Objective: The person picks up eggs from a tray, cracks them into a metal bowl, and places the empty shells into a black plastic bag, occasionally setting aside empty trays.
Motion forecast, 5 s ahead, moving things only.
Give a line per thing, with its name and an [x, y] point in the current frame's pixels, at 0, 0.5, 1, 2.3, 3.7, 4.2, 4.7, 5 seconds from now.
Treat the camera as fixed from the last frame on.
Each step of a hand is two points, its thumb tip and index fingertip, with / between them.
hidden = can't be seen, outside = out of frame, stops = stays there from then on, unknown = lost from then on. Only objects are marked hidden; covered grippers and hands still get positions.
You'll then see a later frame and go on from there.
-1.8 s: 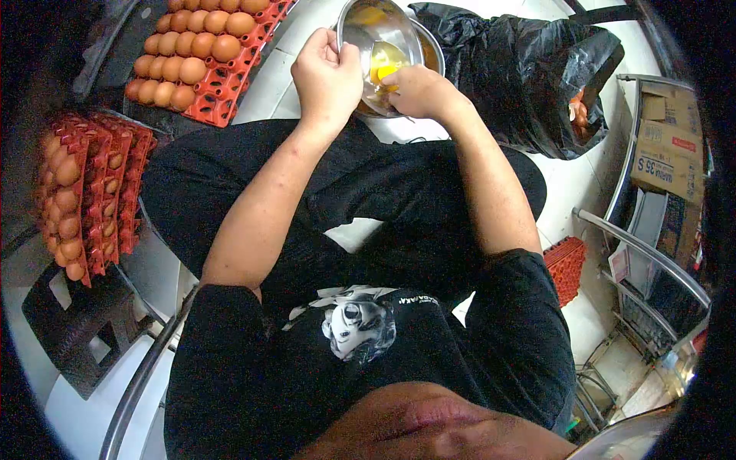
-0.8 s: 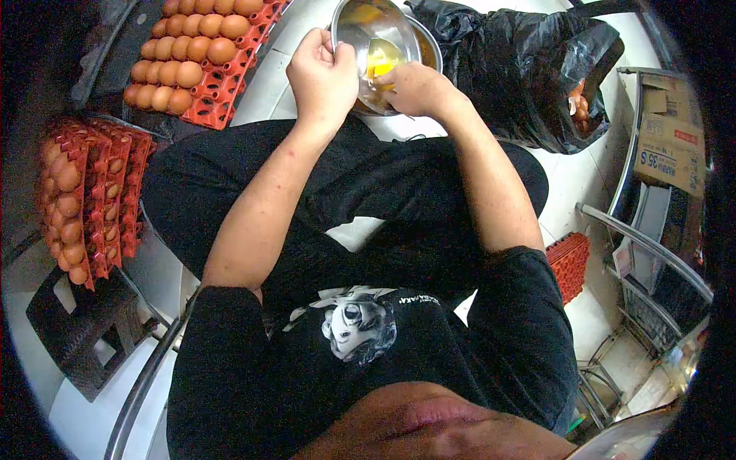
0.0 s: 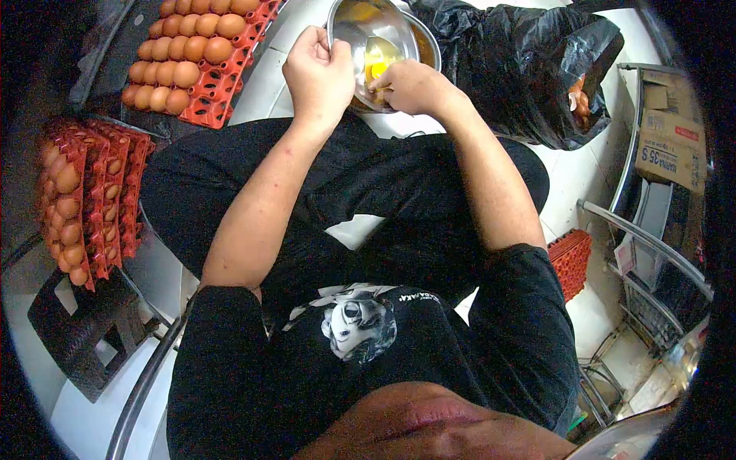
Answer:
right hand: [392, 94]/[373, 92] [389, 94]/[368, 93] [388, 91]/[379, 87] [382, 95]/[365, 91] [392, 86]/[378, 83] [392, 91]/[377, 88] [394, 87]/[382, 83] [396, 87]/[385, 83]

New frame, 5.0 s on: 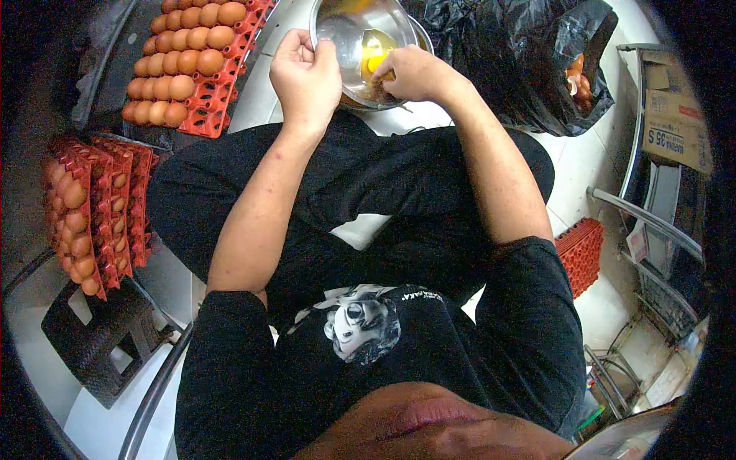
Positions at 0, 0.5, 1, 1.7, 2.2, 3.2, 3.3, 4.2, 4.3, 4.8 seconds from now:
small steel bowl: [363, 45] [362, 45] [360, 46] [358, 46] [356, 45] [358, 45] [358, 45] [354, 41] [351, 39] [342, 29]
left hand: [327, 42]/[324, 44] [325, 42]/[323, 47] [324, 40]/[321, 44] [322, 39]/[319, 42] [317, 37]/[317, 44] [319, 38]/[318, 43] [321, 38]/[320, 42] [313, 36]/[311, 44] stops
right hand: [390, 84]/[379, 81] [399, 81]/[383, 79] [398, 79]/[385, 75] [403, 74]/[395, 66] [406, 69]/[402, 46] [409, 40]/[421, 24] [401, 40]/[422, 22] [411, 27]/[418, 24] [407, 22]/[413, 18] [584, 28]/[587, 28]

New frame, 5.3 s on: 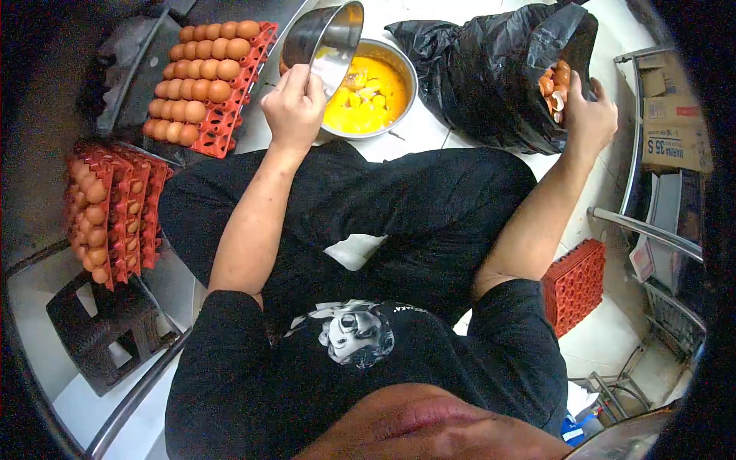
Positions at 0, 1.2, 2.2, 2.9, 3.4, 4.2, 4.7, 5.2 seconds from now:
small steel bowl: [324, 48] [366, 67] [349, 72] [353, 81] [353, 82] [330, 70] [315, 55] [323, 69]
brown egg: [220, 91] [219, 82] [380, 70] [359, 94] [353, 89] [374, 60] [374, 66] [614, 64]
left hand: [310, 73]/[309, 79] [332, 67]/[329, 75] [302, 63]/[302, 61] [308, 74]/[308, 78] [311, 76]/[310, 75] [316, 78]/[312, 83] [310, 76]/[308, 81] [284, 73]/[284, 78]
right hand: [574, 74]/[593, 82] [217, 92]/[224, 61] [365, 84]/[369, 69] [350, 112]/[348, 102] [339, 116]/[342, 90] [350, 65]/[372, 45] [354, 65]/[379, 59] [593, 31]/[604, 45]

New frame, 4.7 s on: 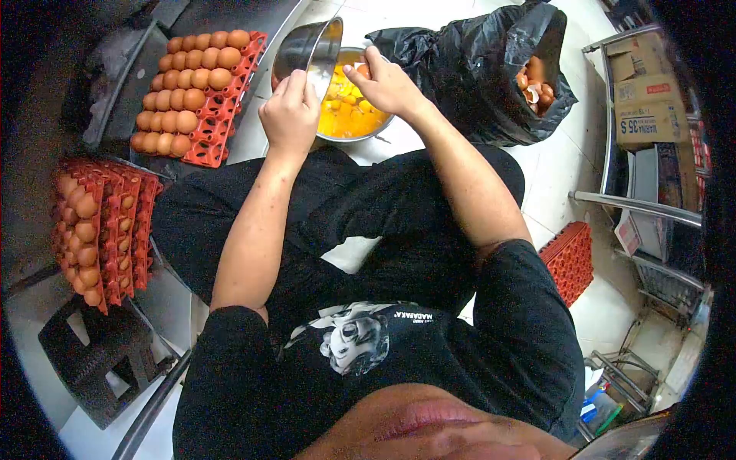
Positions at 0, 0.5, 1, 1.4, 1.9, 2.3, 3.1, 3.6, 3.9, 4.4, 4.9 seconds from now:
small steel bowl: [309, 61] [315, 76] [331, 80] [319, 63] [307, 67] [324, 77] [346, 91] [338, 90] [320, 78] [317, 64] [324, 79]
brown egg: [363, 71] [583, 53] hidden hidden hidden hidden hidden hidden hidden hidden hidden
brown egg: [220, 78] [220, 78] [220, 78] [214, 76] [328, 19] [365, 85] [360, 94] [370, 91] [366, 77] [367, 72] hidden
left hand: [305, 81]/[303, 86] [278, 80]/[278, 85] [301, 82]/[300, 87] [322, 78]/[307, 78] [284, 63]/[281, 72] [290, 73]/[286, 82] [315, 84]/[314, 89] [311, 81]/[308, 90] [309, 79]/[307, 85] [312, 81]/[310, 82] [304, 80]/[299, 81]
right hand: [344, 71]/[365, 65] [563, 27]/[574, 38] [330, 32]/[342, 4] [218, 86]/[217, 65] outside/[318, 14] [360, 94]/[362, 80] [354, 104]/[359, 93] [353, 95]/[356, 82] [346, 83]/[357, 74] [350, 81]/[364, 61] [559, 37]/[573, 40]

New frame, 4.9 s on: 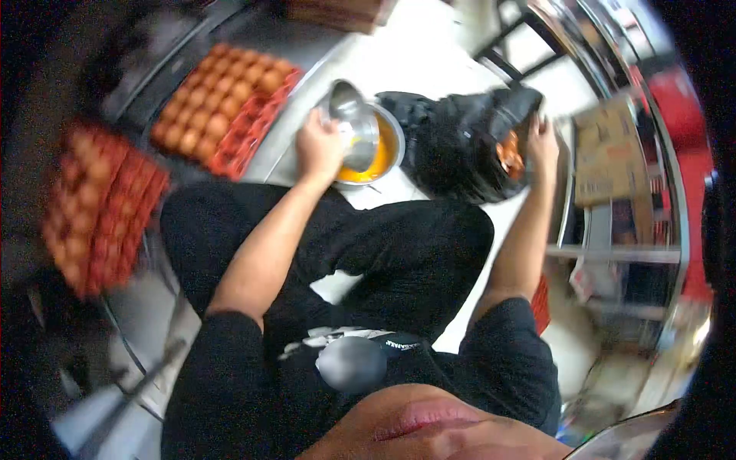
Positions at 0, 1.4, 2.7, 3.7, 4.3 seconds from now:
small steel bowl: [350, 124] [350, 119] [364, 132] [354, 120] [348, 122]
brown egg: [271, 80] [381, 137] [368, 148] [375, 127] [394, 121]
left hand: [332, 121]/[327, 121] [324, 108]/[319, 115] [342, 122]/[339, 130] [348, 120]/[342, 126] [322, 117]/[321, 123]
right hand: [540, 116]/[550, 118] [374, 143]/[377, 122] [363, 156]/[364, 148] [363, 138]/[372, 123] [378, 127]/[394, 116]

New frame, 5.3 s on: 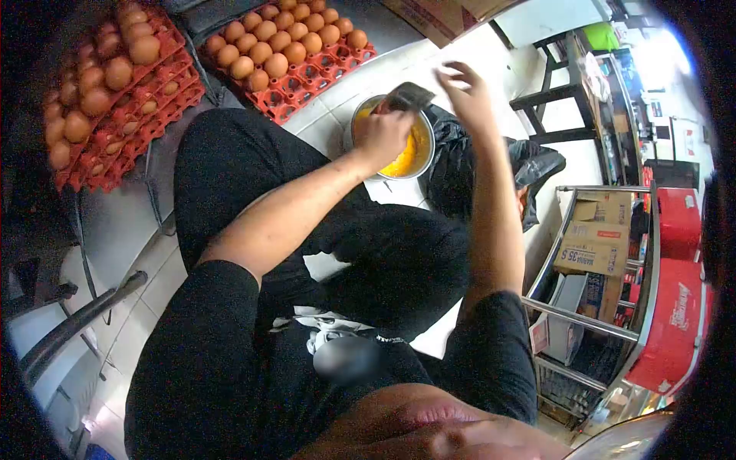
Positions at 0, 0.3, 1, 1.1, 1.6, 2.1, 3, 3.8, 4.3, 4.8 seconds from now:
small steel bowl: [405, 107] [395, 115] [411, 119] [408, 118] [403, 114] [408, 125] [417, 108] [408, 122] [395, 115] [403, 109]
brown egg: [357, 39] [358, 37] [442, 134] [431, 142] [412, 131] [398, 141] [416, 125] [572, 195] hidden hidden
left hand: [406, 124]/[408, 122] [409, 137]/[419, 128] [403, 96]/[396, 96] [397, 90]/[389, 91] [389, 86]/[385, 89] [395, 103]/[388, 109] [412, 112]/[407, 111] [399, 103]/[395, 102] [399, 106]/[398, 101] [408, 103]/[404, 97]
right hand: [437, 74]/[446, 68] [349, 41]/[364, 30] [441, 125]/[440, 125] [434, 135]/[433, 130] [407, 134]/[416, 121] [395, 148]/[400, 144] [404, 128]/[417, 115] [570, 178]/[570, 187] [411, 70]/[422, 61] [249, 81]/[271, 67]

